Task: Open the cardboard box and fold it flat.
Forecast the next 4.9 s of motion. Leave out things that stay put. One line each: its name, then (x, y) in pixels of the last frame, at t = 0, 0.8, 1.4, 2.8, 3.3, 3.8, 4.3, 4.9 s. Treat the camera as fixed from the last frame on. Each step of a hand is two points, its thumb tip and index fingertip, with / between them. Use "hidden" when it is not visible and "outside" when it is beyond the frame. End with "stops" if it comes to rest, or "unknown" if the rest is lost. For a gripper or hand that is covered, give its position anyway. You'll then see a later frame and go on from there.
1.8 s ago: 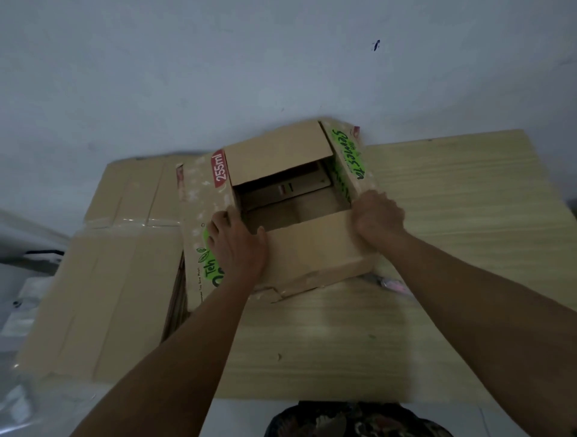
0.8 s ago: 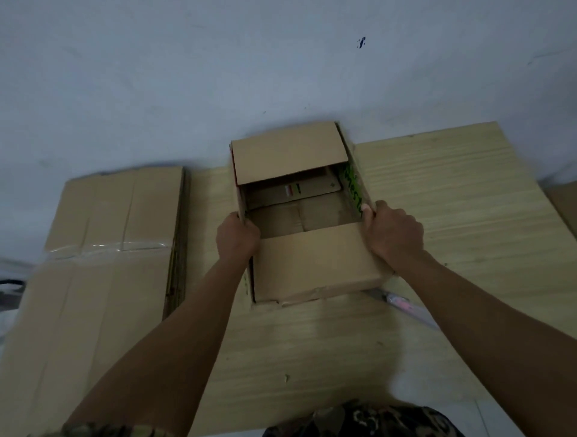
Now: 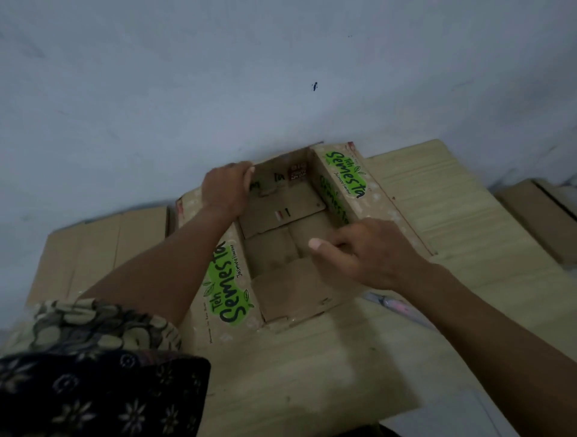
cardboard box with green printed interior: (293, 236) (298, 280) (301, 279) (339, 247) (356, 250) (358, 260) (323, 286) (285, 300)
left hand: (249, 167)/(248, 168) (238, 200)/(207, 161) (245, 206)/(232, 217) (289, 221)/(290, 243) (277, 240)/(270, 248) (328, 324)/(309, 298) (302, 317)/(289, 301) (307, 346)/(273, 308)
right hand: (311, 239)/(337, 260) (337, 320)/(360, 339) (345, 307)/(352, 318) (427, 233)/(390, 251) (450, 239)/(433, 265) (451, 243)/(431, 263) (389, 285)/(398, 330) (376, 278)/(370, 315)

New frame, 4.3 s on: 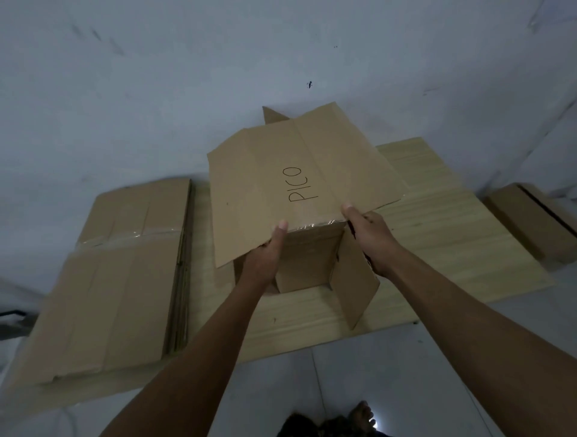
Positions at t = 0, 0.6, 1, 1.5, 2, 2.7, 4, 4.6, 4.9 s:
cardboard box with green printed interior: (298, 203) (271, 211) (253, 216) (258, 216) (261, 220) (268, 235) (270, 230) (258, 243) (250, 247)
left hand: (280, 215)/(276, 224) (282, 232)/(264, 227) (221, 245)/(193, 251) (215, 238)/(172, 254) (232, 221)/(217, 234) (259, 195)/(236, 185) (239, 144)/(237, 180) (203, 148)/(216, 181) (178, 155)/(204, 188)
right hand: (344, 205)/(347, 232) (333, 196)/(328, 220) (296, 214)/(315, 239) (328, 245)/(325, 220) (286, 211)/(315, 211) (277, 203)/(295, 183) (279, 112)/(283, 133) (287, 118)/(291, 140) (279, 126)/(282, 147)

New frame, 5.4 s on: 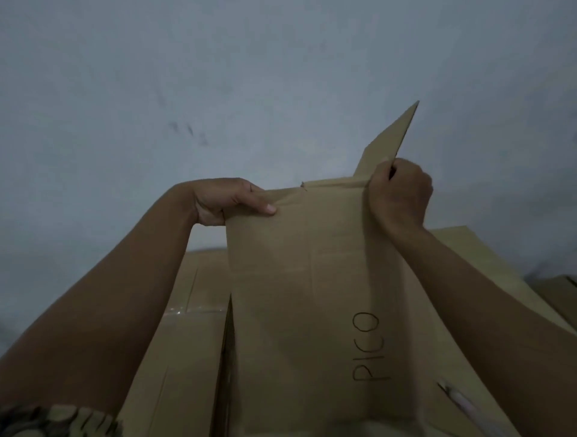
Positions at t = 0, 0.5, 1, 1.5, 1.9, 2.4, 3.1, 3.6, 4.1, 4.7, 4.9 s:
cardboard box with green printed interior: (329, 297) (325, 255) (328, 248) (325, 249) (333, 246) (336, 249) (332, 353) (332, 363) (310, 334) (161, 349) (141, 365)
left hand: (273, 212)/(280, 219) (286, 237)/(285, 269) (274, 221)/(274, 234) (277, 226)/(267, 194) (303, 235)/(283, 193) (283, 247)/(269, 253) (290, 339)/(252, 339) (281, 337)/(276, 336) (243, 289)/(239, 293) (107, 325)/(102, 331) (95, 339)/(89, 347)
right hand: (392, 159)/(384, 185) (389, 216)/(392, 214) (382, 209)/(386, 218) (389, 200)/(390, 218) (379, 201)/(390, 203) (371, 235)/(400, 228) (385, 338)/(394, 333) (382, 338)/(393, 332) (368, 289)/(376, 278) (234, 315)/(245, 309) (216, 324)/(226, 322)

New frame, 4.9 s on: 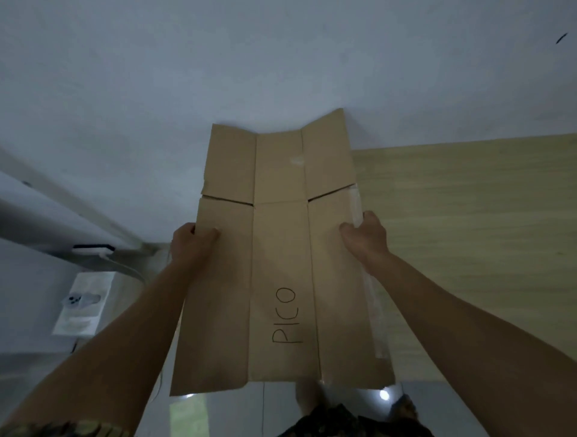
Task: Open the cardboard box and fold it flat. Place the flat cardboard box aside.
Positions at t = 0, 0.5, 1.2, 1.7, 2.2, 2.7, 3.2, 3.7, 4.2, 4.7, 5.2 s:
cardboard box with green printed interior: (282, 257) (275, 255) (255, 246) stops
left hand: (217, 227)/(211, 234) (219, 232)/(193, 231) (344, 200)/(331, 186) outside outside outside outside outside outside outside outside
right hand: (346, 223)/(352, 223) (313, 233)/(352, 212) (397, 216)/(415, 194) outside outside outside outside outside outside outside outside

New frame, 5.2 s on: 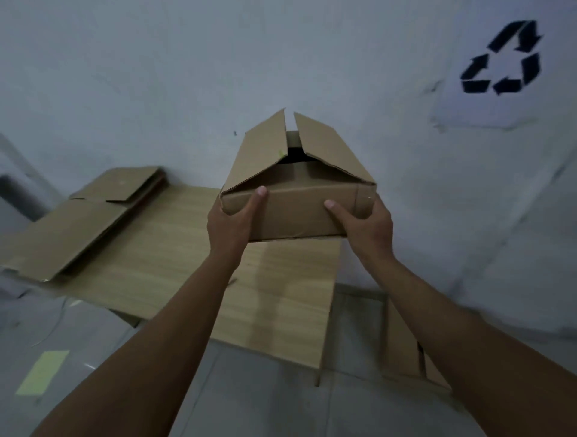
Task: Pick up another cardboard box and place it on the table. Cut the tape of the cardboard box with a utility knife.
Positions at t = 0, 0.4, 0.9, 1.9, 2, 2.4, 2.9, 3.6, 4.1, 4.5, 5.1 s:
plain brown cardboard box: (296, 180) (206, 195) (188, 214) (168, 204) (169, 205) (138, 210) (168, 241) (179, 243) (185, 251) (192, 258) (187, 258)
pink utility knife: (204, 303) (204, 303) (204, 303) (204, 303) (204, 303) (204, 303) (204, 303) (209, 296) (224, 229) (188, 207) (179, 198)
left hand: (265, 188)/(248, 195) (164, 198)/(160, 208) (142, 224)/(145, 224) (133, 243)/(142, 232) (133, 251)/(146, 239) (107, 186)/(132, 197) (116, 248)/(133, 240) (146, 243)/(153, 234) (168, 215)/(169, 215) (180, 204)/(184, 196) (176, 199)/(183, 197)
right hand: (327, 201)/(350, 189) (216, 205)/(238, 200) (171, 231)/(207, 230) (126, 193)/(151, 191) (121, 199)/(148, 194) (99, 224)/(120, 211) (153, 250)/(197, 252) (182, 300)/(201, 296) (210, 223)/(213, 230) (179, 201)/(186, 206) (166, 193)/(177, 200)

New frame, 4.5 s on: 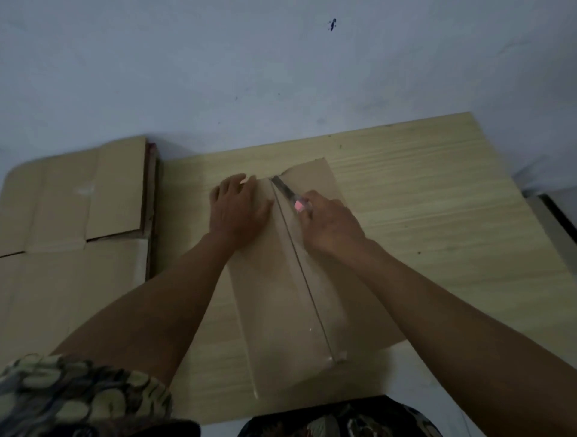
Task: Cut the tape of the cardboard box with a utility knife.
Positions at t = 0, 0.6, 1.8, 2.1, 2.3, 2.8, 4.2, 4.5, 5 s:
plain brown cardboard box: (305, 270) (301, 274) (301, 268) (302, 268) (303, 266) (302, 265) (321, 272) (324, 271) (333, 284)
pink utility knife: (298, 204) (260, 189) (260, 199) (273, 222) (280, 237) (312, 304) (394, 417) (384, 428) outside
left hand: (266, 199)/(252, 180) (256, 194)/(252, 183) (255, 196)/(252, 186) (254, 195)/(251, 188) (261, 198)/(259, 194) (286, 252)/(275, 229) (321, 364)/(310, 279) (317, 358)/(309, 276) (325, 378)/(318, 297)
right hand: (301, 202)/(302, 204) (273, 196)/(282, 198) (276, 204)/(283, 203) (286, 225)/(291, 220) (294, 240)/(298, 236) (323, 288)/(325, 297) (387, 370)/(379, 360) (371, 381)/(365, 362) (391, 418)/(390, 378)

